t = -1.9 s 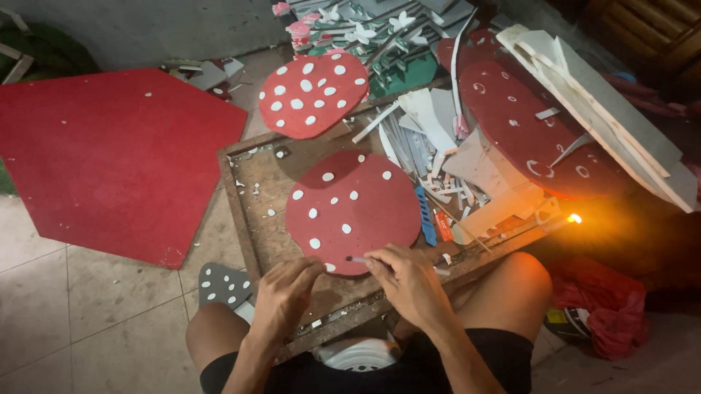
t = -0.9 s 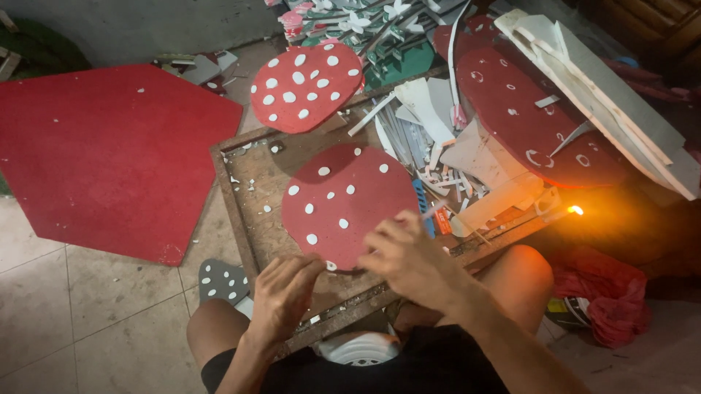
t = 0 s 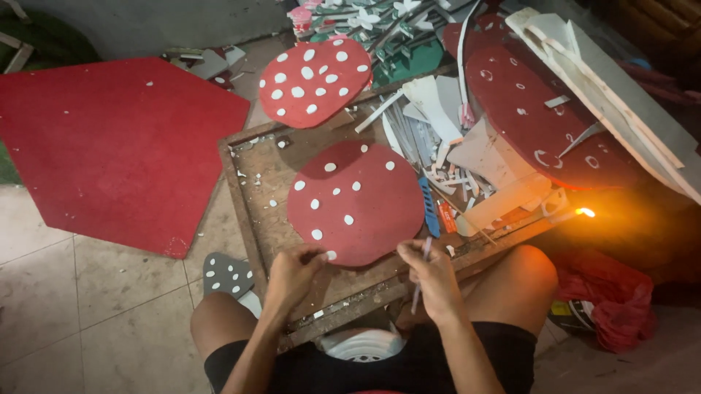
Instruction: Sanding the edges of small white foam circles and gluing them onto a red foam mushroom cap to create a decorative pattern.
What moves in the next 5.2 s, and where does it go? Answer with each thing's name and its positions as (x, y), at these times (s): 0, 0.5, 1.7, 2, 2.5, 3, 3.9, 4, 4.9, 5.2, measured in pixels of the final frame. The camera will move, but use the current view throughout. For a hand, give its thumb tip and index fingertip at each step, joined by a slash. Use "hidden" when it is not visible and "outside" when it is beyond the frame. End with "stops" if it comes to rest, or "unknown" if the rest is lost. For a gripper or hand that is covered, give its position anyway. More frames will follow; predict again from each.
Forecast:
translucent glue stick: (421, 274) (396, 288) (374, 271) (374, 269) (374, 269) (375, 260) (391, 258) (392, 261) (410, 277) (405, 283)
small white foam circle: (331, 255) (327, 236) (344, 252) (344, 255) (344, 260) (343, 261) (343, 245) (336, 246) (339, 250) (343, 253)
left hand: (329, 260)/(328, 254) (328, 244)/(325, 239) (335, 255)/(339, 254) (334, 257)/(338, 257) (335, 259)/(338, 258) (328, 255)/(331, 255) (335, 255)/(337, 259) (331, 256)/(330, 258) (337, 272)/(336, 250) (353, 283)/(342, 253)
right hand: (396, 248)/(397, 249) (376, 270)/(374, 268) (354, 257)/(345, 252) (352, 259)/(344, 255) (350, 264)/(345, 258) (349, 267)/(343, 258) (371, 251)/(356, 245) (371, 248)/(369, 244) (392, 256)/(391, 254) (391, 259)/(390, 258)

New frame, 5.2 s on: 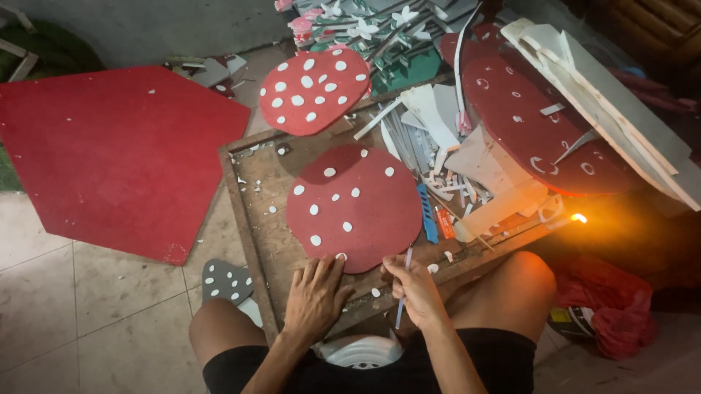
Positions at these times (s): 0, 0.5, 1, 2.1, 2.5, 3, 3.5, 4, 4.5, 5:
translucent glue stick: (403, 287) (407, 286) (424, 282) (591, 227) (587, 224) (391, 240) (377, 241) (402, 231) (423, 236) (425, 282)
small white foam circle: (272, 209) (272, 209) hidden (308, 225) (311, 225) (357, 226) (360, 228) (362, 230) (319, 209) hidden
left hand: (351, 287)/(341, 256) (298, 244)/(296, 237) (271, 210)/(270, 208) (300, 232)/(298, 230) (304, 232)/(302, 232) (351, 232)/(351, 228) (356, 236)/(356, 233) (356, 238)/(358, 238) (320, 212)/(317, 216) (352, 179)/(353, 173)
right hand: (390, 263)/(388, 262) (392, 262)/(390, 267) (403, 259)/(403, 259) (599, 236)/(603, 237) (600, 231)/(604, 239) (398, 250)/(393, 237) (380, 247)/(381, 236) (396, 239)/(401, 231) (395, 235)/(395, 226) (421, 249)/(413, 254)

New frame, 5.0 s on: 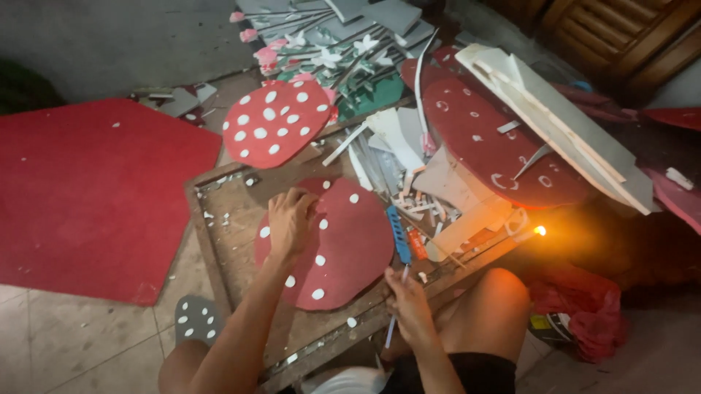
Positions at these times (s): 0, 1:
left hand: (316, 206)/(317, 200) (366, 219)/(364, 207)

